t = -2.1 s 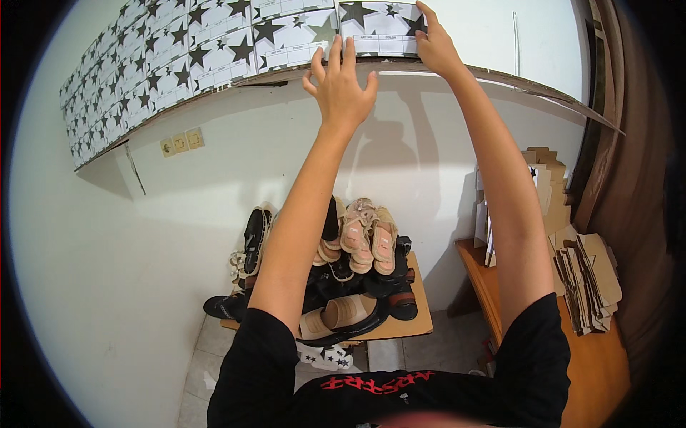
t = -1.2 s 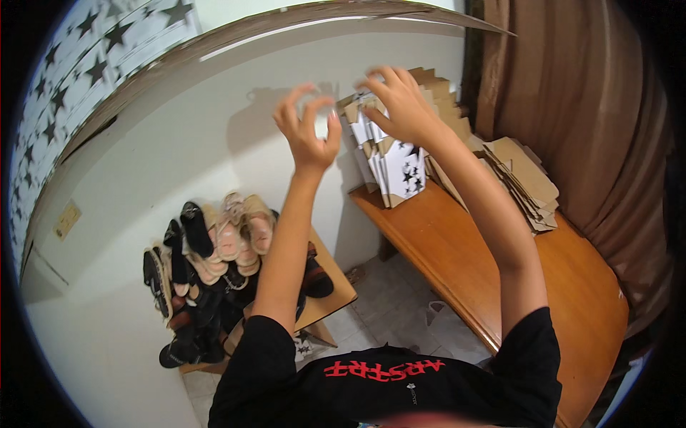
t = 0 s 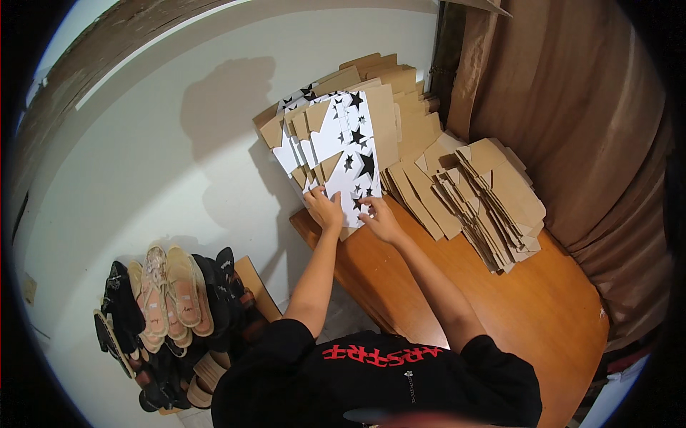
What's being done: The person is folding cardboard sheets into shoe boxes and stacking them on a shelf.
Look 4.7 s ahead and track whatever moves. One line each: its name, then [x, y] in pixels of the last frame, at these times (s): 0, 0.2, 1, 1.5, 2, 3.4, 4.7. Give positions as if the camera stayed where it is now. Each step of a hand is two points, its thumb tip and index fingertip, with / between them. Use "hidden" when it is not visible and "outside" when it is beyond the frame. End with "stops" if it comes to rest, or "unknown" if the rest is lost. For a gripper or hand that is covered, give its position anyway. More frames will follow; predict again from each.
star-patterned cardboard shoe box: [352, 158] [361, 164] [468, 235] [508, 308] [519, 319] [488, 330] [482, 326]
left hand: [335, 195]/[321, 189] [344, 195]/[335, 190] [453, 283]/[458, 282] [483, 293]/[492, 283] [510, 290]/[521, 272] [455, 307]/[460, 297] [442, 302]/[459, 287]
right hand: [360, 217]/[361, 202] [345, 192]/[359, 174] [505, 267]/[508, 261] [531, 344]/[528, 343] [536, 365]/[534, 365] [510, 376]/[505, 378] [507, 360]/[504, 357]

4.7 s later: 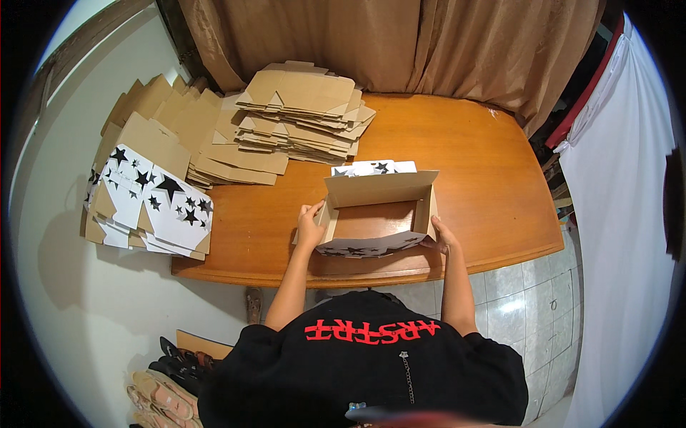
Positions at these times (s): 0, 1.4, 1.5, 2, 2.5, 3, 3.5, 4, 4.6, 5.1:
left hand: [322, 225]/[322, 202] [356, 243]/[338, 201] [364, 242]/[344, 206] [373, 254]/[361, 213] [373, 254]/[362, 211] [309, 225]/[287, 219] [347, 229]/[345, 225] [351, 233]/[343, 239] [348, 219]/[339, 208] [349, 223]/[334, 204]
right hand: [429, 217]/[428, 216] [422, 223]/[423, 199] [424, 224]/[423, 200] [443, 215]/[452, 201] [405, 217]/[421, 192] [404, 224]/[419, 187] [394, 221]/[416, 186] [392, 218]/[418, 186] [408, 199]/[420, 187] [395, 218]/[413, 191]

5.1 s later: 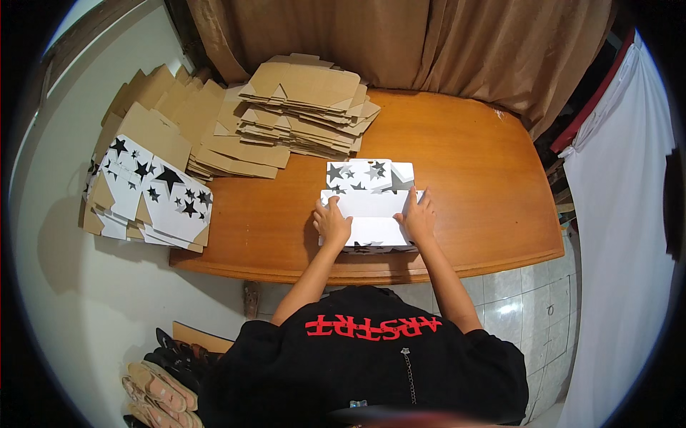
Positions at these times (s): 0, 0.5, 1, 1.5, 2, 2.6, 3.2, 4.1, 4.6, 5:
star-patterned cardboard shoe box: [370, 211] [370, 211] [383, 200] [361, 162] [352, 186] [357, 190] [353, 201] stops
left hand: [350, 219]/[335, 200] [342, 236]/[318, 202] [350, 226]/[330, 202] [380, 221]/[371, 199] [390, 246]/[394, 231] [311, 213]/[302, 198] [324, 226]/[316, 219] [339, 248]/[343, 234] [332, 225]/[333, 214] [331, 222]/[332, 212]
right hand: [397, 217]/[416, 189] [392, 220]/[407, 187] [429, 189]/[449, 187] [436, 180]/[433, 174] [396, 198]/[403, 192] [405, 166]/[420, 159] [399, 211]/[401, 205] [378, 230]/[381, 218] [375, 229]/[378, 216] [374, 225]/[380, 215]

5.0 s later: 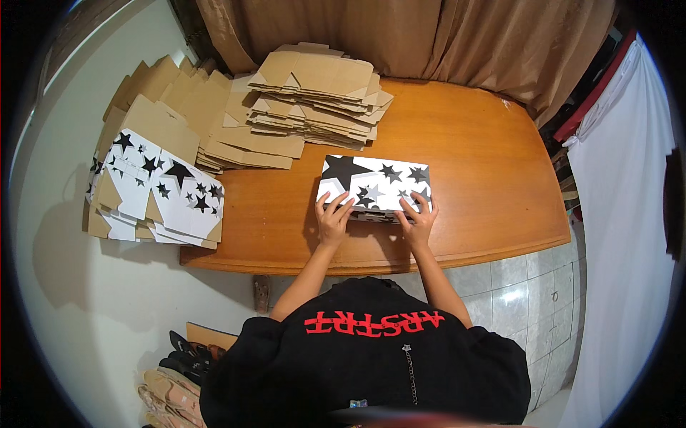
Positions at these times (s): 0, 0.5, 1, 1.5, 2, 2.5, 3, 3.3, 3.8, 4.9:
star-patterned cardboard shoe box: [374, 187] [375, 187] [376, 187] [376, 186] [375, 186] [376, 185] [357, 193] [345, 200] [312, 207] hidden
left hand: [352, 211]/[353, 201] [352, 209]/[354, 202] [354, 210]/[353, 203] [372, 212]/[363, 204] [371, 211]/[367, 203] [369, 211]/[367, 204] [334, 209]/[317, 203] [349, 225]/[325, 228] [355, 261]/[314, 259] unknown
right hand: [397, 213]/[402, 203] [399, 214]/[402, 204] [396, 219]/[399, 207] [379, 213]/[381, 207] [379, 211]/[381, 205] [379, 210]/[383, 204] [374, 225]/[376, 210] [392, 206]/[394, 196] [370, 227]/[360, 210] unknown

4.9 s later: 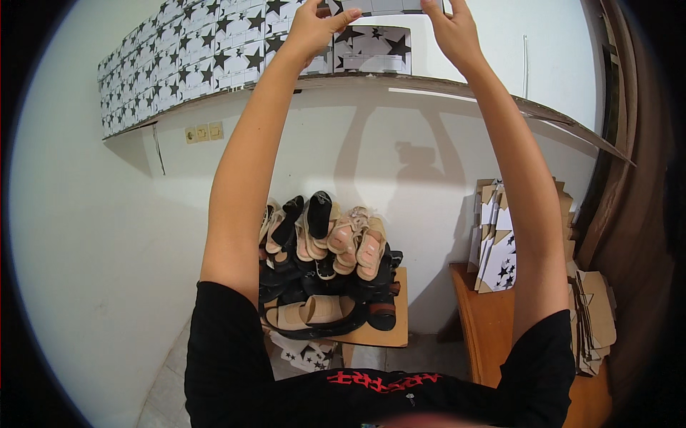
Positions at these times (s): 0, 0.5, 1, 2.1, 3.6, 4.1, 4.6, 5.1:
star-patterned cardboard box blank: [501, 251] [501, 251] [501, 251] [506, 242] [512, 256] [512, 258] [522, 279] [542, 284]
left hand: [361, 14]/outside [345, 13]/outside [357, 41]/[346, 17] [515, 258]/[505, 243] [511, 244]/[505, 234] [507, 248]/[503, 240] [518, 262]/[516, 254] [539, 274]/[538, 264]
right hand: [430, 1]/outside [413, 7]/outside [402, 18]/[414, 15] [553, 269]/[554, 263] [532, 304]/[538, 299] [533, 315]/[539, 310] [507, 318]/[527, 306] [514, 311]/[533, 300]

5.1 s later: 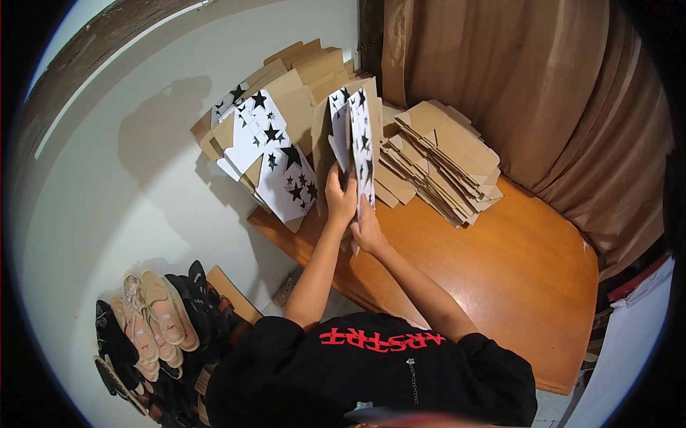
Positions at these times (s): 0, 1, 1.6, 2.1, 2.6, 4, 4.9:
star-patterned cardboard box blank: [363, 155] [425, 164] [443, 194] [453, 213] [484, 223] [477, 279] [470, 281]
star-patterned flat cardboard sheet: [339, 134] [325, 166] stops
left hand: [350, 175]/[341, 163] [321, 182]/[313, 178] [425, 209]/[406, 185] [453, 235]/[448, 204] [464, 219]/[468, 221] [501, 250]/[509, 246] [458, 278]/[473, 250]
right hand: [354, 223]/[366, 194] [419, 218]/[420, 220] [457, 253]/[460, 237] [446, 281]/[458, 261] [489, 289]/[495, 280] [518, 317]/[528, 302] [505, 297]/[521, 286]

